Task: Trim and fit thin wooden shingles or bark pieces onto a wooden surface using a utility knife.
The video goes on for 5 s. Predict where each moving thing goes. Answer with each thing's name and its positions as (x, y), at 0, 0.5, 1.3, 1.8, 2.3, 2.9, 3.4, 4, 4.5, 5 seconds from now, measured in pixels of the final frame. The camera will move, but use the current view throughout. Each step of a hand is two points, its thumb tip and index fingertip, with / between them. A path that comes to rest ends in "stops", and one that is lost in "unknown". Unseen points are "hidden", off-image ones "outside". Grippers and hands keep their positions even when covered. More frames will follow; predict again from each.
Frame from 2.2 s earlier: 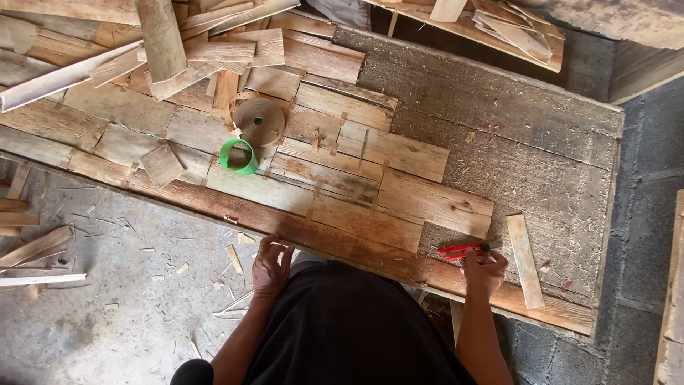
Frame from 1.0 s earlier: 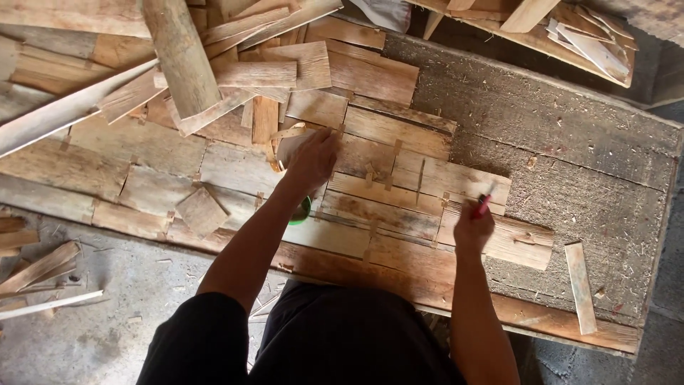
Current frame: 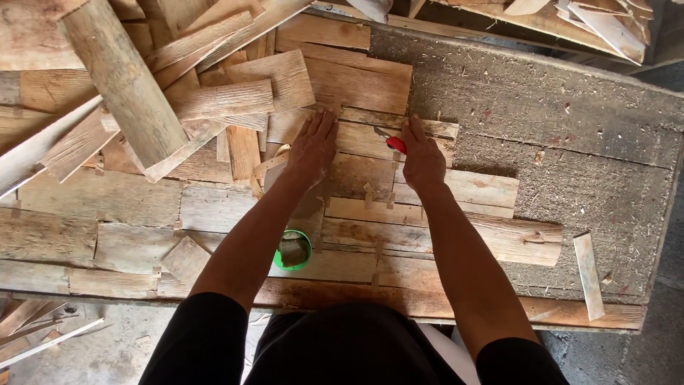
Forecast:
red utility knife: (393, 141) (394, 141) (402, 114) (397, 142) (420, 197) (362, 103) (351, 86) (378, 82) (399, 84) (345, 107)
narrow dark-stained wood strip: (398, 122) (400, 124) (407, 112) (402, 145) (398, 205) (362, 193) stops
left hand: (338, 147)/(335, 116) (330, 134)/(333, 115) (327, 142)/(334, 117) (331, 139)/(335, 117) (331, 139)/(335, 120) (328, 143)/(332, 122) stops
right hand: (413, 156)/(406, 120) (415, 160)/(407, 122) (410, 117)/(416, 108) (409, 148)/(416, 139) (417, 216)/(423, 200) (350, 122)/(359, 119) (340, 114)/(351, 109) (362, 94)/(362, 92) (391, 96)/(397, 92) (341, 124)/(345, 107)

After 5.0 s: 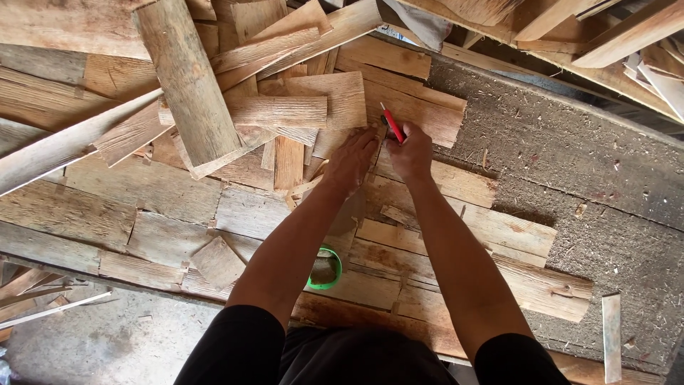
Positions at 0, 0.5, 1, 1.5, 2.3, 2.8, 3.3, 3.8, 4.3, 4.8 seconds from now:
red utility knife: (392, 125) (382, 132) (374, 122) (425, 108) (439, 260) (432, 313) (450, 309) (415, 346) (407, 355) (396, 344)
left hand: (367, 158)/(378, 137) (367, 157)/(379, 136) (367, 157)/(377, 138) (365, 156)/(377, 138) (386, 144)/(391, 129) (409, 119)/(416, 115) (434, 328)/(433, 326) (391, 353)/(386, 346) (334, 338)/(334, 334) (181, 185)/(184, 184)
right hand: (386, 142)/(393, 125) (385, 141)/(389, 134) (389, 144)/(389, 126) (410, 113)/(407, 118) (427, 265)/(427, 260) (421, 313)/(422, 307) (431, 308)/(433, 303) (395, 348)/(396, 340) (397, 358)/(402, 352) (386, 346)/(393, 337)

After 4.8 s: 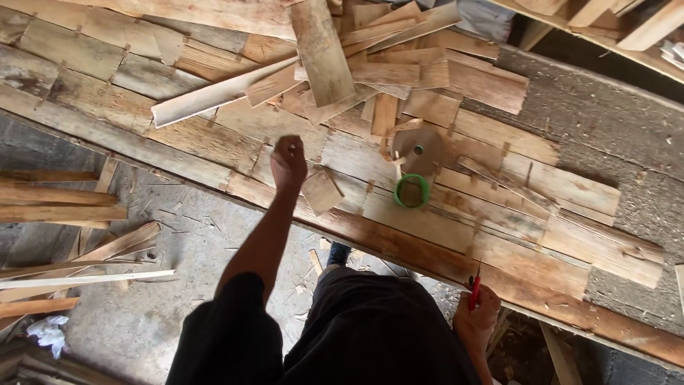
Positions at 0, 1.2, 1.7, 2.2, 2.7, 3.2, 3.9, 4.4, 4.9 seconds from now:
red utility knife: (473, 292) (447, 270) (445, 267) (441, 269) (438, 267) (456, 258) (535, 245) (609, 308) (635, 317)
long pale wood strip: (286, 65) (286, 65) (286, 65) (291, 72) (336, 97) (362, 153) (529, 204) (598, 274) (648, 294)
pinkish grained wood strip: (283, 80) (292, 76) (334, 45) stops
left hand: (298, 139)/(299, 141) (282, 94)/(272, 66) (270, 74)/(257, 77) (282, 84)/(285, 84) (294, 91)/(287, 102) (319, 145)/(309, 150) (457, 179)/(452, 180) (484, 209)/(493, 185) (396, 196)/(394, 180)
right hand: (465, 293)/(469, 289) (440, 272)/(446, 267) (436, 269)/(441, 264) (432, 271)/(438, 265) (431, 268)/(436, 261) (448, 254)/(451, 250) (509, 231)/(534, 213) (586, 280)/(603, 283) (609, 292)/(630, 292)

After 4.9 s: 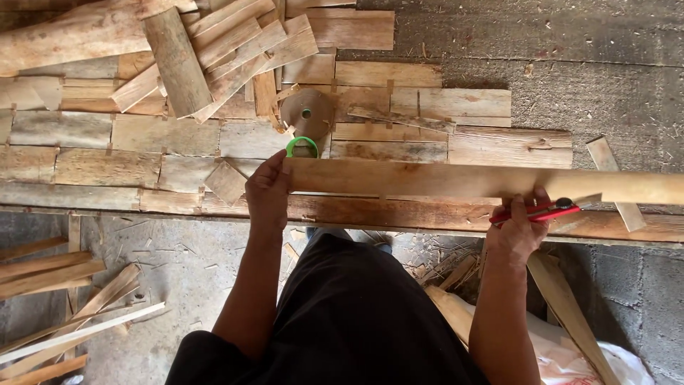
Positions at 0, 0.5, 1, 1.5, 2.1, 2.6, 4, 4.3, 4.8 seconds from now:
red utility knife: (545, 212) (529, 172) (537, 104) (547, 71) (556, 109) (526, 161) (505, 145) (518, 96) (540, 29)
long pale wood strip: (513, 183) (501, 144) (514, 80) (526, 43) (520, 21) (520, 15) outside stops
left hand: (289, 168)/(285, 153) (299, 161)/(298, 153) (339, 126)/(338, 115) (376, 81)/(368, 67) (360, 40)/(356, 36) (367, 21)/(366, 16) (386, 17)/(383, 13) (389, 18)/(381, 14) (392, 19)/(384, 15)
right hand: (517, 196)/(535, 189) (504, 159)/(540, 156) (510, 100)/(541, 92) (524, 69)/(549, 64) (539, 113)/(554, 98) (517, 160)/(529, 144) (498, 144)/(507, 127) (516, 90)/(521, 85) (542, 36)/(555, 14)

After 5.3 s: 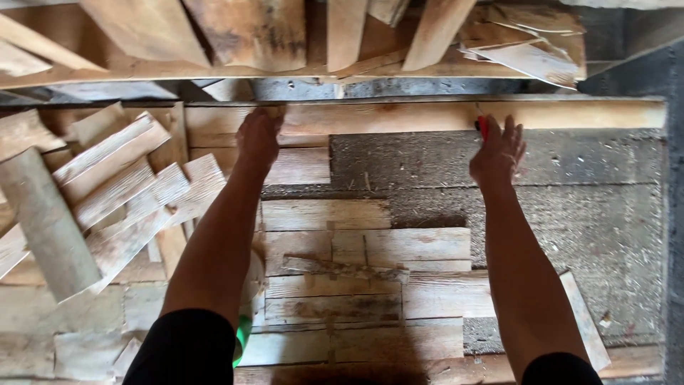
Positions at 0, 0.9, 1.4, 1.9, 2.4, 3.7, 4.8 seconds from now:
red utility knife: (483, 127) (433, 151) (403, 166) stops
long pale wood strip: (470, 115) (448, 118) (444, 116) (444, 115) stops
left hand: (273, 128)/(282, 122) (272, 135)/(276, 119) (308, 155)/(298, 154) (324, 151)/(300, 138) (313, 151)/(305, 146) (258, 118)/(260, 114) (254, 115)/(263, 111)
right hand: (484, 150)/(487, 114) (345, 140)/(322, 129) (344, 133)/(319, 120) (347, 139)/(318, 119) (346, 142)/(317, 119) (352, 142)/(321, 117) (358, 143)/(323, 117)

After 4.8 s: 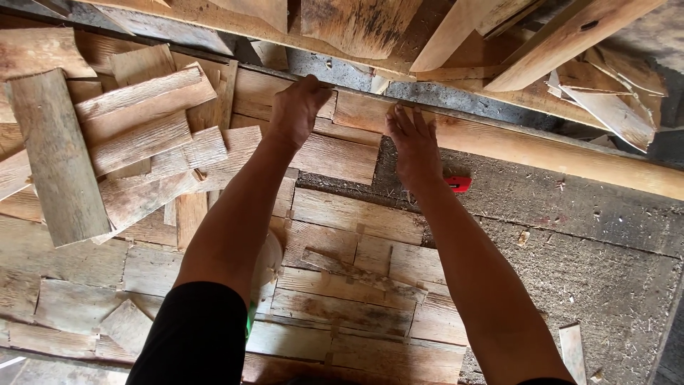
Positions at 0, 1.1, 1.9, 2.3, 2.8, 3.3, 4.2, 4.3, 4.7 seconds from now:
long pale wood strip: (519, 145) (514, 146) (512, 144) (513, 148) (515, 149) (519, 152) (518, 158) stops
left hand: (322, 93)/(333, 91) (313, 104)/(321, 101) (343, 169)/(340, 139) (344, 176)/(341, 144) (353, 171)/(353, 166) (354, 172)/(361, 157) (342, 173)/(358, 155) (344, 173)/(358, 154) (345, 172)/(353, 163)
right hand: (414, 150)/(387, 114) (412, 148)/(386, 113) (409, 151)/(385, 115) (382, 142)/(385, 115) (380, 141)/(388, 116) (379, 141)/(388, 117) (410, 137)/(394, 118) (409, 137)/(396, 120) (401, 148)/(396, 128)

